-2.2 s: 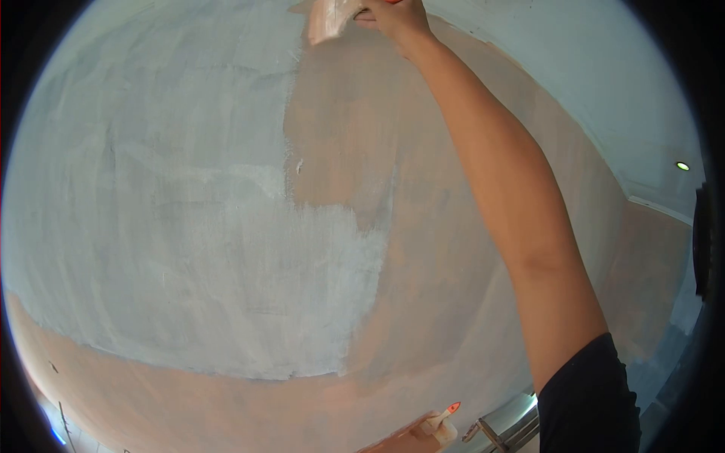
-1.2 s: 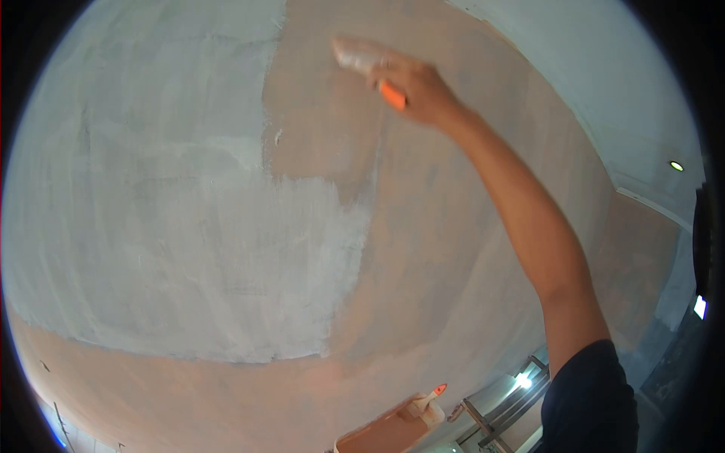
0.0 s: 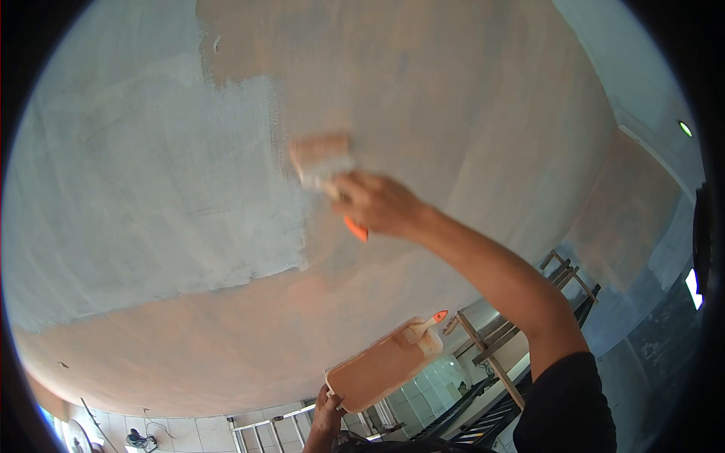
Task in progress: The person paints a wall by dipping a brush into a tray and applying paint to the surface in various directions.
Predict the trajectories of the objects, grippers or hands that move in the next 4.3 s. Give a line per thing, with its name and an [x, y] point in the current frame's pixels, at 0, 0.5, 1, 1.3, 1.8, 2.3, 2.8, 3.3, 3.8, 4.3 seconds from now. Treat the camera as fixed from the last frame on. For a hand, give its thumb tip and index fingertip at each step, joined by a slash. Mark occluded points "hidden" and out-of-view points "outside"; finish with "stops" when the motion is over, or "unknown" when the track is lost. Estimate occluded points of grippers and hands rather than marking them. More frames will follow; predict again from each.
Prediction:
wide paintbrush with orange-tipped handle: [330, 179] outside [340, 227] [378, 56] [336, 259] [347, 128] [352, 289] [419, 345] [387, 358] [398, 362]
rectangular paint tray: [383, 366] [384, 369] [387, 371] [386, 370] [389, 373] [384, 380] [378, 386] [371, 373] [371, 374] [363, 371]
left hand: [340, 396]/[337, 381] [338, 395]/[339, 382] [342, 400]/[340, 384] [340, 399]/[341, 384] [345, 403]/[346, 387] [342, 412]/[342, 397] [341, 412]/[339, 401] [342, 404]/[335, 393] [348, 403]/[335, 391] [334, 407]/[332, 394]
right hand: [345, 206]/[343, 206] outside [357, 238]/[352, 237] [396, 72]/[382, 66] [347, 280]/[350, 280] [366, 144]/[356, 144] [365, 316]/[365, 311] [432, 331]/[428, 332] [385, 350]/[387, 352] [416, 350]/[411, 351]

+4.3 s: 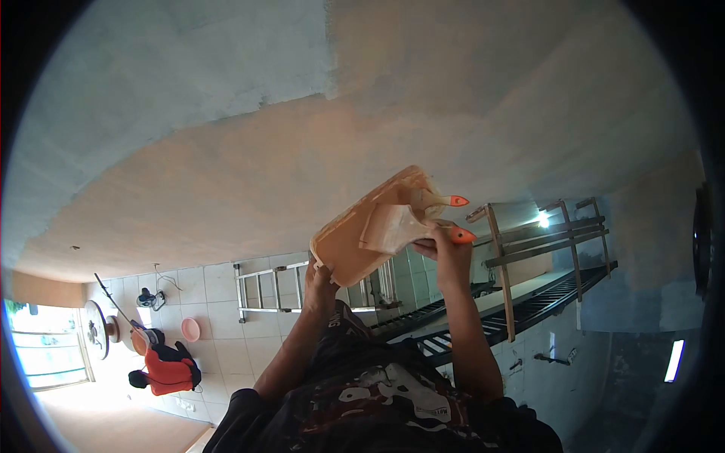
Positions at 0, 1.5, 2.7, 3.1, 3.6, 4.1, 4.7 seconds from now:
wide paintbrush with orange-tipped handle: [408, 230] outside [292, 61] hidden outside [252, 34] hidden
right hand: [431, 223]/[426, 223] outside [306, 71]/[305, 74] unknown

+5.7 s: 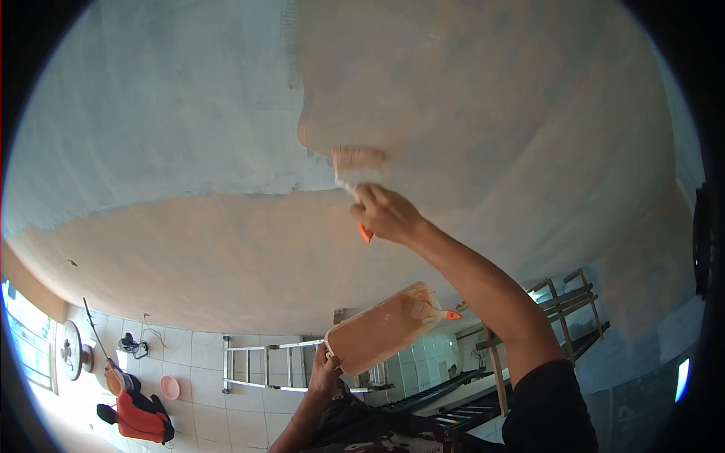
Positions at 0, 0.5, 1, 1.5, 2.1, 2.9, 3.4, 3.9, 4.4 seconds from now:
wide paintbrush with orange-tipped handle: [360, 185] [399, 113] [360, 215] [363, 190] [399, 119] [456, 207] [444, 331] [415, 327] [388, 327]
left hand: [340, 357]/[337, 341] [335, 363]/[335, 344] [338, 356]/[340, 340] [335, 361]/[336, 344] [337, 361]/[338, 342] [327, 354]/[332, 342] [338, 350]/[343, 336] [351, 347]/[345, 331] [336, 355]/[328, 336]
right hand: [365, 211]/[367, 210] [408, 141]/[404, 140] [364, 233]/[366, 232] [365, 214]/[366, 214] [407, 147]/[400, 141] [461, 220]/[460, 213] [458, 329]/[452, 328] [420, 318]/[421, 322] [390, 322]/[392, 322]

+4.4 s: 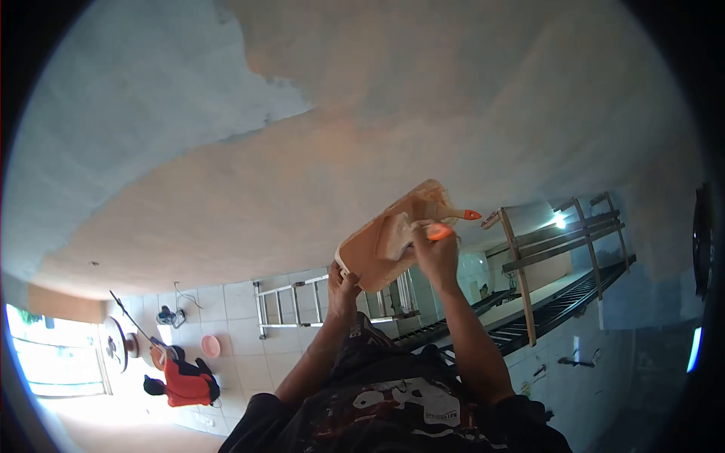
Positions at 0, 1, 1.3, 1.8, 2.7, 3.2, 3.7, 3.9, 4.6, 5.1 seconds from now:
wide paintbrush with orange-tipped handle: [410, 234] [406, 225] [411, 232] [327, 121] [246, 48] [264, 101] [260, 34] [284, 88] [307, 84] [253, 18]
rectangular paint tray: [390, 237] [383, 235] [381, 233] [360, 229] [358, 233] [356, 233] [357, 235] stops
left hand: [356, 272]/[347, 254] [355, 272]/[344, 251] [348, 271]/[340, 255] [327, 273]/[327, 263] stops
right hand: [412, 228]/[415, 228] [402, 214]/[402, 220] [431, 221]/[426, 219] [342, 126]/[339, 110] [261, 48]/[247, 46] [277, 127]/[277, 124] [277, 58]/[262, 55] [295, 116]/[293, 111] [320, 109]/[316, 106] [270, 24]/[259, 26]

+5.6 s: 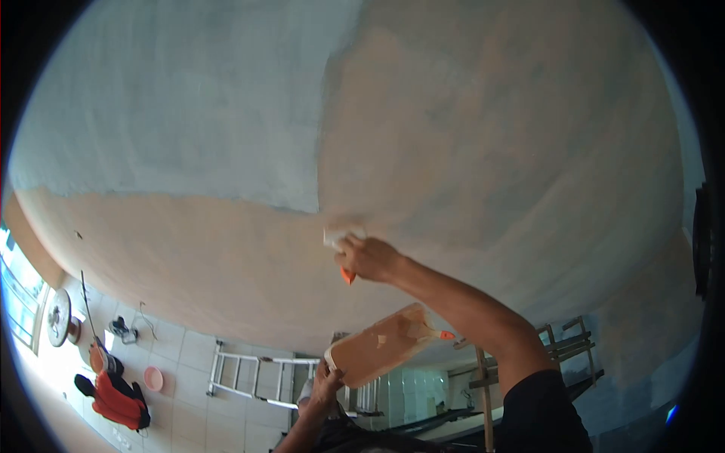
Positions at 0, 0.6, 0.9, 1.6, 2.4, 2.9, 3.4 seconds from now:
wide paintbrush with orange-tipped handle: [344, 243] outside [326, 187] [377, 53] [336, 129] [332, 203] [331, 257]
right hand: [351, 261]/[352, 260] outside [334, 197]/[333, 199] [373, 78]/[375, 75] [340, 159]/[340, 155] [341, 219]/[338, 216] [334, 272]/[332, 267]

